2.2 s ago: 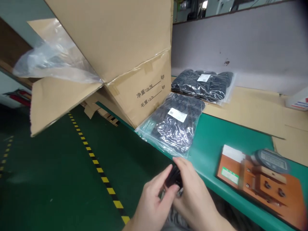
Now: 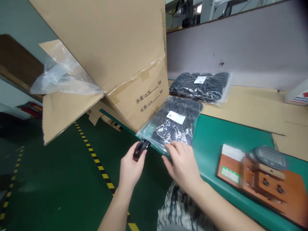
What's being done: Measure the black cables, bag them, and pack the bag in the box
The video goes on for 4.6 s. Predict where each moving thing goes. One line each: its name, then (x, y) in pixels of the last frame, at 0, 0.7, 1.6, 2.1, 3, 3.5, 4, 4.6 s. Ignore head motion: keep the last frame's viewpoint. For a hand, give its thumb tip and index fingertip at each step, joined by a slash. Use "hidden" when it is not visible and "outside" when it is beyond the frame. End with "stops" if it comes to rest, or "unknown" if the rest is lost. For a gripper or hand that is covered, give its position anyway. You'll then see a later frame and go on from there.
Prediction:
coiled black cable: (141, 150) (145, 137) hidden hidden hidden hidden hidden hidden
left hand: (145, 149)/(140, 142) (149, 136)/(144, 127) (151, 136)/(152, 125) (154, 140)/(156, 127) (154, 141)/(155, 127) (151, 151)/(153, 139) (197, 131)/(191, 117) (135, 130)/(139, 135)
right hand: (168, 153)/(165, 148) (164, 144)/(162, 146) (165, 147)/(162, 150) (164, 148)/(161, 150) (181, 157)/(172, 146) (184, 160)/(178, 153) (184, 161)/(180, 164) (182, 160)/(181, 165)

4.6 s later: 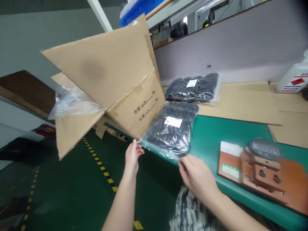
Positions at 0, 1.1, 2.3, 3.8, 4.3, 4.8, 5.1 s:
left hand: (137, 139)/(141, 143) (144, 147)/(145, 154) (150, 149)/(153, 159) (155, 149)/(158, 158) (161, 151)/(164, 160) (166, 154)/(169, 162) (165, 156)/(167, 167)
right hand: (182, 163)/(182, 168) (195, 175)/(197, 179) (196, 167)/(199, 164) (190, 160)/(193, 172) (189, 160)/(192, 171) (188, 159)/(193, 174) (189, 163)/(190, 175)

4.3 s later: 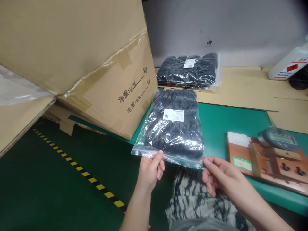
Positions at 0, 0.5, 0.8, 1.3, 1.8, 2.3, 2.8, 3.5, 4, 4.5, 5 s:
left hand: (163, 151)/(166, 161) (169, 155)/(172, 163) (168, 157)/(171, 170) (180, 160)/(181, 174) (190, 162)/(191, 176) (209, 168)/(207, 186) (202, 166)/(202, 182) (189, 163)/(192, 181) (186, 161)/(186, 180) (187, 164)/(186, 184) (190, 165)/(190, 174)
right hand: (202, 160)/(203, 171) (204, 160)/(206, 175) (203, 165)/(201, 175) (200, 163)/(204, 181) (202, 165)/(200, 179) (211, 165)/(210, 175) (211, 169)/(207, 173) (205, 163)/(205, 177) (199, 164)/(197, 179) (194, 165)/(197, 182) (196, 166)/(198, 185)

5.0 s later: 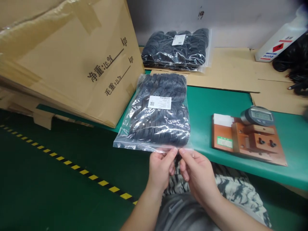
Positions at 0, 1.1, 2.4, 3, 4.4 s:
left hand: (175, 148)/(175, 156) (157, 144)/(155, 153) (152, 144)/(150, 153) (171, 146)/(165, 165) (160, 146)/(161, 154)
right hand: (180, 148)/(182, 166) (175, 148)/(176, 164) (165, 146)/(168, 163) (174, 147)/(177, 170) (175, 148)/(177, 167)

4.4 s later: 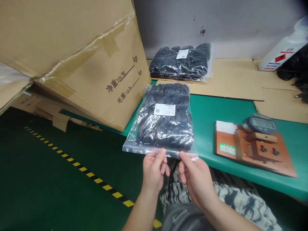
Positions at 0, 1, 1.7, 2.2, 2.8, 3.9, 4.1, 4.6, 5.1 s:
clear zip bag of black cables: (164, 119) (163, 121) (164, 121) (163, 120) (162, 120) (165, 125) (164, 125) (150, 117) (154, 110)
left hand: (164, 148)/(165, 157) (145, 146)/(144, 154) (125, 142)/(129, 154) (127, 141)/(132, 152) (126, 139)/(133, 149) (112, 148)/(119, 149) (127, 137)/(124, 138) (122, 134)/(122, 140) (137, 135)/(137, 139)
right hand: (178, 151)/(179, 169) (157, 149)/(159, 164) (150, 150)/(151, 163) (148, 148)/(149, 161) (197, 155)/(195, 160) (200, 168)/(195, 173) (208, 165)/(201, 162) (171, 141)/(180, 154) (176, 136)/(174, 144)

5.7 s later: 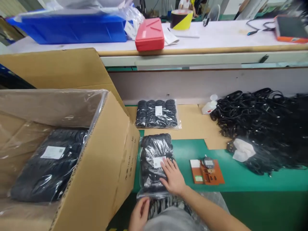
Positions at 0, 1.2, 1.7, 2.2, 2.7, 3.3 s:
clear zip bag of black cables: (156, 164) (159, 169) (159, 168) (159, 170) (160, 175) (162, 176)
left hand: (151, 202)/(149, 201) (142, 194)/(143, 198) (143, 194)/(142, 200) (145, 194)/(145, 198) (161, 198)/(160, 196) (162, 195)/(164, 194)
right hand: (164, 174)/(162, 161) (146, 154)/(146, 142) (145, 148)/(145, 138) (161, 141)/(162, 138) (175, 148)/(178, 146) (158, 148)/(157, 139)

